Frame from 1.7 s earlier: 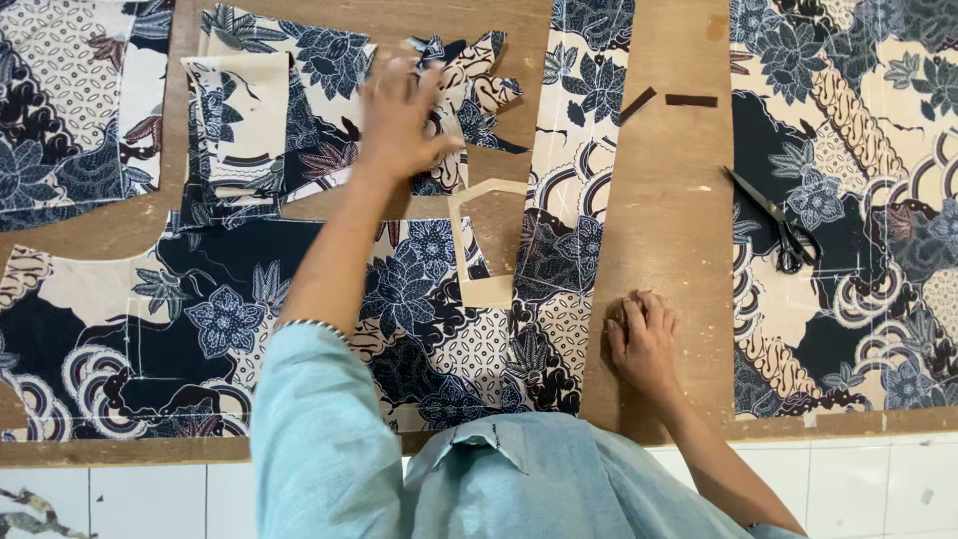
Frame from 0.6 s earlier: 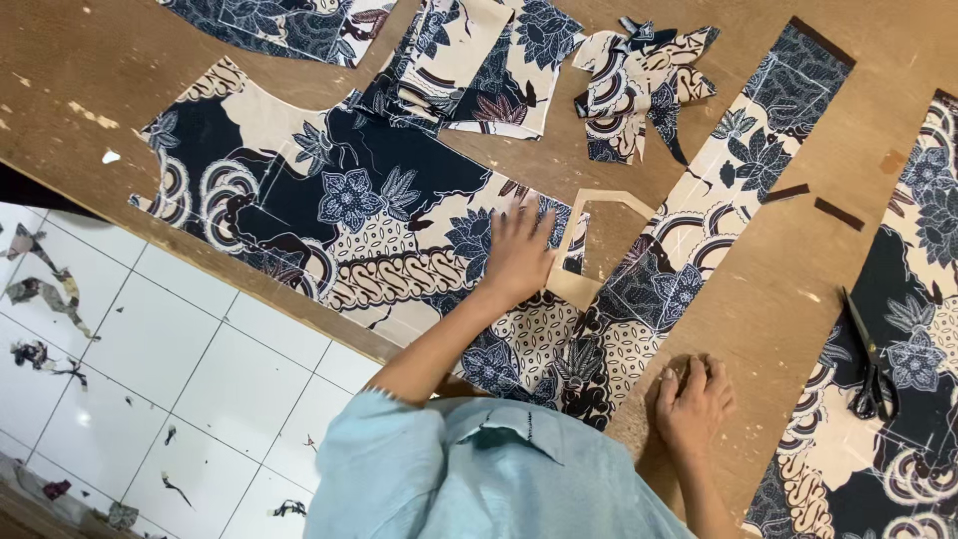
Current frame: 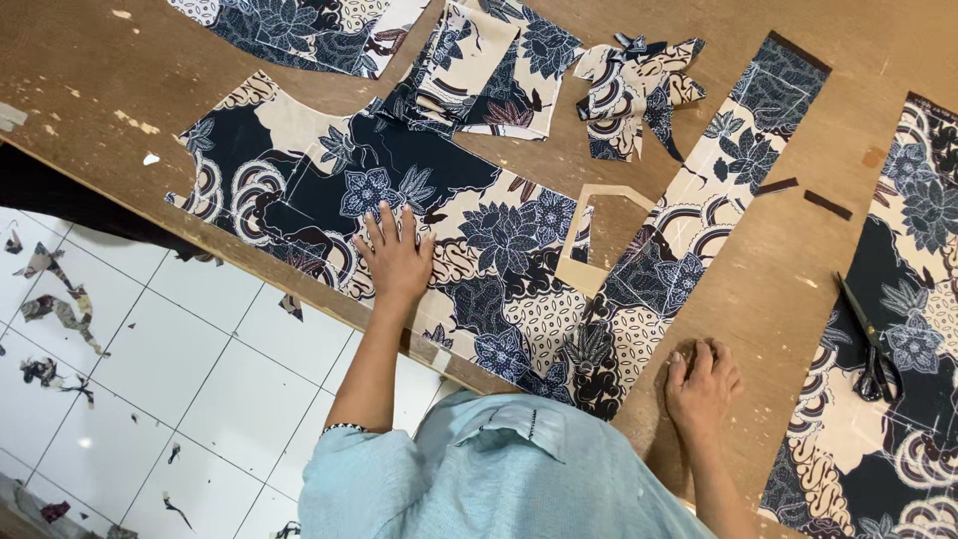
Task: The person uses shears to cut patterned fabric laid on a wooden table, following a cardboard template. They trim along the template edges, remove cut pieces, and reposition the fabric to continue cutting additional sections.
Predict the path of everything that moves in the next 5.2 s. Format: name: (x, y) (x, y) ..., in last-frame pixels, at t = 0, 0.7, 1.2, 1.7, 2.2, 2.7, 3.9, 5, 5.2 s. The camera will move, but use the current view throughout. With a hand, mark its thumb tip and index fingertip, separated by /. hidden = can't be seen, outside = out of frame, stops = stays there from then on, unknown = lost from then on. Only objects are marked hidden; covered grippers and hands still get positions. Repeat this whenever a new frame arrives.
black-handled shears: (871, 344) (871, 344) (871, 344) (871, 344) (871, 344) (871, 344) (850, 306) (833, 310) (838, 308)
long batik fabric strip: (696, 228) (696, 228) (696, 228) (696, 228) (696, 228) (696, 228) (662, 256) (654, 258) (663, 248)
large batik garment panel: (382, 232) (394, 226) (399, 222) (381, 216) (424, 221) (426, 226) (435, 200) stops
cardboard frame template: (603, 240) (603, 240) (603, 240) (603, 240) (603, 240) (612, 217) (585, 184) stops
left hand: (431, 234)/(405, 206) (416, 212)/(392, 184) (413, 212)/(395, 180) (432, 227)/(411, 196) (591, 316)/(590, 280) (585, 289)/(573, 251) (597, 358)/(599, 314) (590, 384)/(588, 326) (593, 383)/(590, 325)
right hand: (677, 358)/(699, 341) (685, 348)/(705, 331) (689, 350)/(708, 332) (688, 362)/(712, 348) (626, 387)/(666, 343) (605, 418)/(634, 370) (806, 361)/(835, 346) (806, 359)/(828, 350) (809, 359)/(830, 341)

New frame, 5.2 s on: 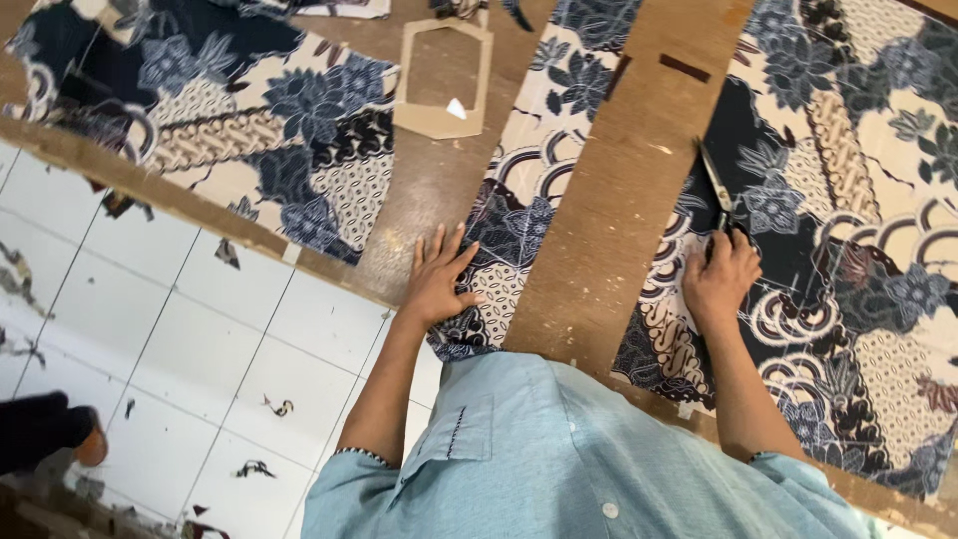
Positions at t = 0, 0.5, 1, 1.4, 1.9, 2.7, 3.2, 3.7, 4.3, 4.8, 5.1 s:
black-handled shears: (721, 198) (725, 190) (727, 191) (720, 198) (715, 200) (709, 226) (698, 214) (621, 306) (591, 319) stops
long batik fabric strip: (542, 150) (545, 147) (550, 143) (541, 152) (529, 153) (531, 184) (527, 197) (512, 204) (519, 210) (518, 215) (519, 218)
left hand: (483, 305)/(477, 244) (486, 301)/(477, 242) (488, 307)/(477, 245) (484, 307)/(476, 254) (484, 302)/(474, 256) (484, 307)/(474, 270) (525, 333)/(514, 307) (513, 318)/(510, 310) (518, 322)/(517, 317) (521, 325)/(520, 322) (523, 328)/(523, 325)
right hand: (696, 253)/(716, 233) (696, 249)/(718, 227) (695, 251)/(716, 231) (693, 259)/(714, 239) (694, 257)/(711, 242) (726, 237)/(726, 241) (716, 241)/(714, 240) (649, 341)/(647, 338) (615, 355)/(622, 351) (607, 354)/(619, 349) (606, 350)/(622, 353)

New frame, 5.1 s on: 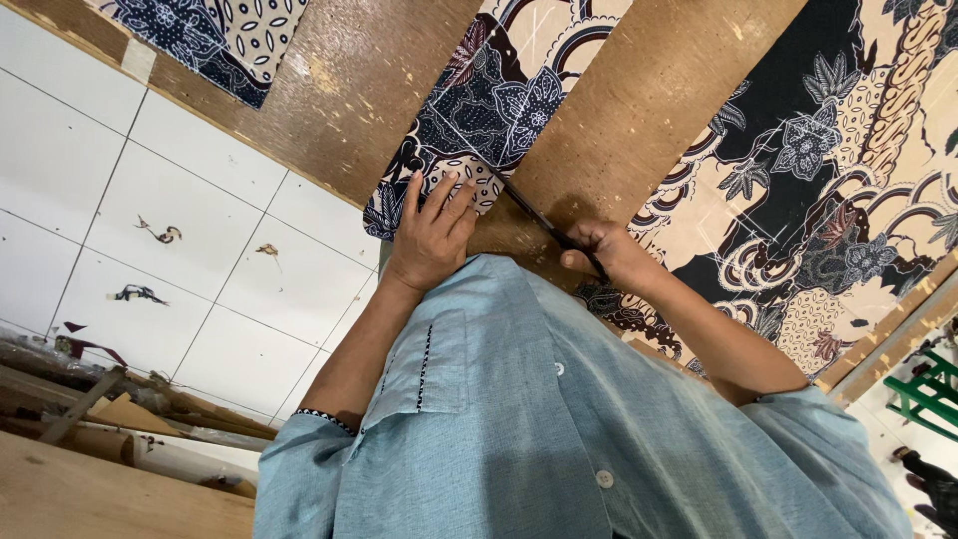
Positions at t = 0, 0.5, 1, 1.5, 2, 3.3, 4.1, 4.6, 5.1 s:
black-handled shears: (549, 228) (534, 214) (516, 195) (501, 178) (539, 202) (712, 158) (636, 133) (636, 142) (554, 236)
long batik fabric strip: (506, 75) (501, 77) (501, 73) (510, 66) (528, 27) outside (407, 66) (381, 106) (363, 128)
floral batik fabric offcut: hidden hidden hidden hidden (446, 185) (600, 199) (659, 161) stops
small brown fabric strip: outside outside outside outside outside outside outside (670, 63) (666, 46)
left hand: (469, 219)/(470, 214) (469, 220)/(472, 217) (470, 219)/(469, 217) (471, 216)/(468, 216) (478, 222)/(482, 217) (512, 131)/(504, 74) (419, 122)/(408, 81) (449, 129)/(432, 68) (442, 176)/(435, 143)
right hand: (558, 258)/(571, 258) (543, 247)/(555, 246) (528, 232)/(539, 227) (513, 213)/(527, 213) (534, 230)/(545, 217) (665, 186)/(682, 186) (617, 189)/(630, 187) (623, 181)/(618, 189) (572, 271)/(568, 275)

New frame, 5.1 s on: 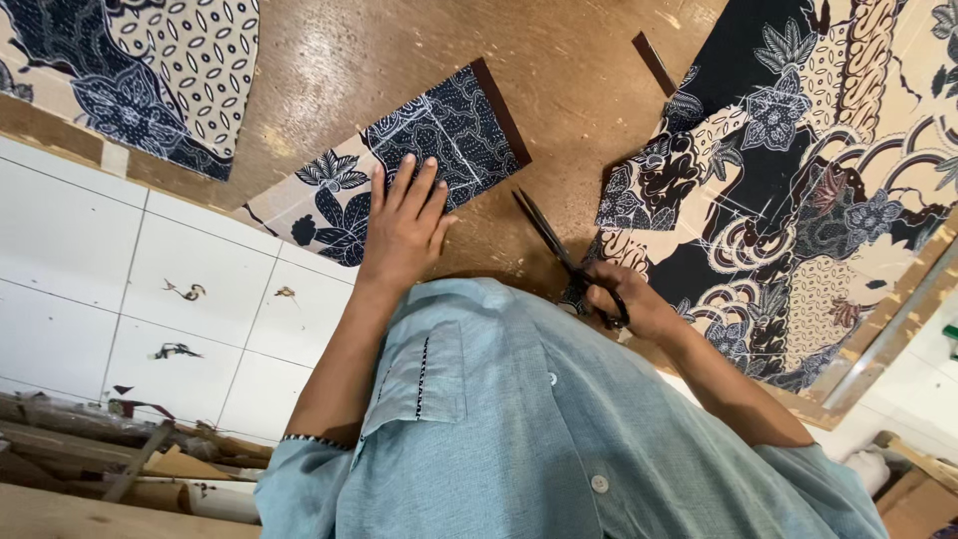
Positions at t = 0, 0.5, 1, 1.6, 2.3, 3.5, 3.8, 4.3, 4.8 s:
black-handled shears: (569, 262) (528, 245) (522, 236) (518, 231) (503, 205) (483, 174) (529, 179) (694, 152) (640, 111)
long batik fabric strip: (374, 183) (368, 185) (369, 184) (372, 178) (370, 172) (369, 170) (370, 176) (436, 195) (453, 192)
floral batik fabric offcut: (666, 177) (666, 177) (666, 177) (666, 177) (666, 177) (666, 177) (666, 177) (669, 179) (635, 174)
left hand: (452, 217)/(443, 188) (449, 205)/(445, 198) (449, 204)/(448, 200) (451, 204)/(450, 197) (452, 202)/(452, 196) (451, 203)/(450, 196) (427, 202)/(441, 175) (466, 162)/(473, 133) (468, 146)/(460, 140)
right hand: (591, 295)/(588, 299) (538, 281)/(547, 277) (529, 272)/(538, 268) (527, 266)/(542, 267) (508, 234)/(523, 239) (489, 211)/(499, 208) (518, 219)/(531, 224) (646, 181)/(680, 197) (628, 175)/(644, 159)

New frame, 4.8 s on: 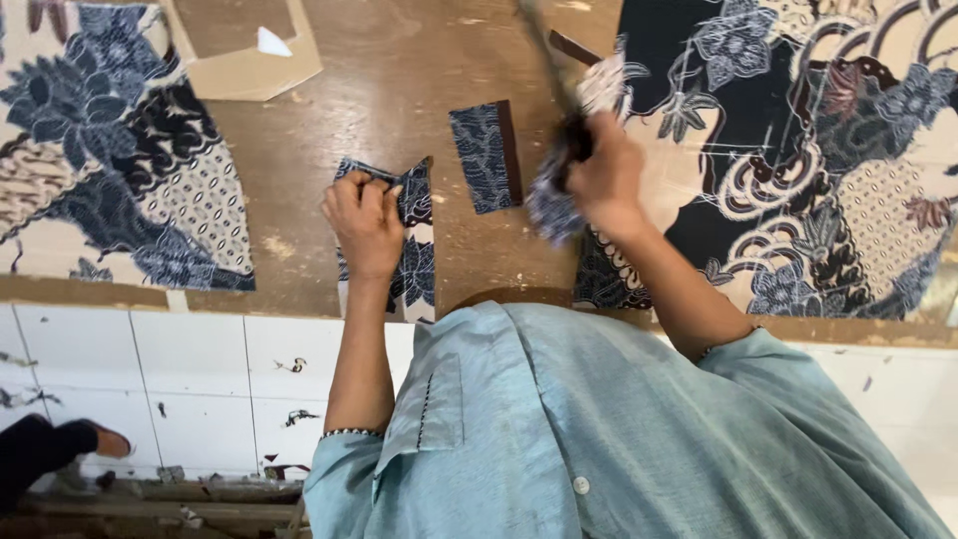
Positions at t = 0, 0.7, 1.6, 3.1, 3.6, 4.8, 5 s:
black-handled shears: (560, 90) (516, 39) (496, 214) (442, 350) (434, 349) (430, 317) (430, 309)
long batik fabric strip: (397, 240) (401, 210) (358, 203) (443, 226) (438, 232) (437, 218) (436, 210)
floral batik fabric offcut: (576, 157) (451, 117) (450, 127) stops
left hand: (396, 193)/(385, 191) (372, 106)/(366, 108) (397, 188)/(380, 148) (417, 313)/(421, 315) (422, 309)/(422, 320) (422, 315)/(423, 326) (421, 315)/(419, 327)
right hand: (577, 159)/(583, 137) (496, 46)/(508, 44) (494, 246)/(511, 249) (445, 414)/(452, 404) (427, 404)/(441, 394) (431, 349)/(436, 352) (432, 341)/(437, 346)

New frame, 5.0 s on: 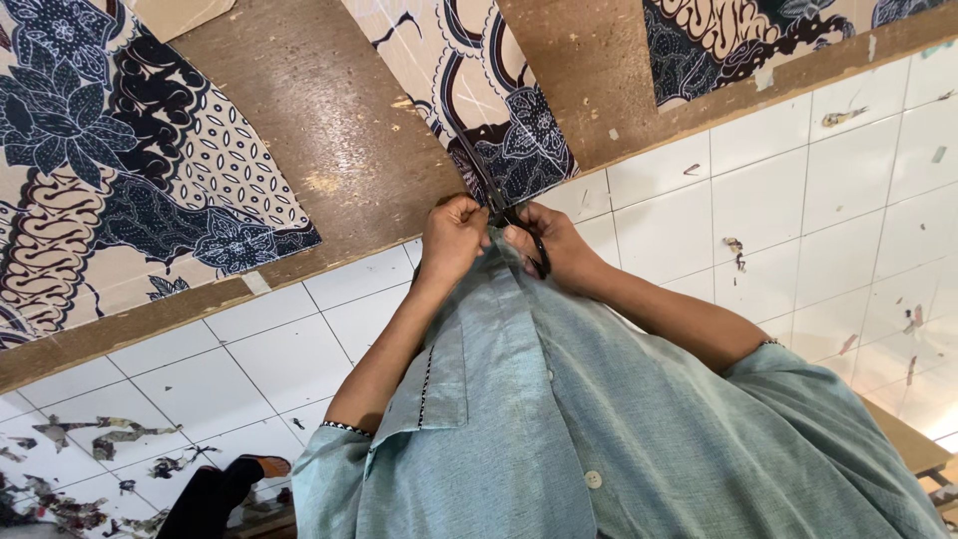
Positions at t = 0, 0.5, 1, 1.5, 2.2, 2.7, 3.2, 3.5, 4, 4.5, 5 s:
black-handled shears: (493, 195) (479, 158) (463, 129) (439, 95) (408, 46) (388, 15) outside outside outside outside outside
long batik fabric strip: (461, 75) (459, 59) (451, 59) (449, 51) (440, 35) (429, 20) (422, 1) (421, 6) (429, 12) stops
right hand: (506, 229)/(514, 235) (496, 196)/(507, 207) (478, 163)/(488, 179) (455, 130)/(471, 147) (425, 79)/(446, 103) (403, 39)/(431, 66) (380, 10)/(413, 33) outside/(399, 6) outside outside outside

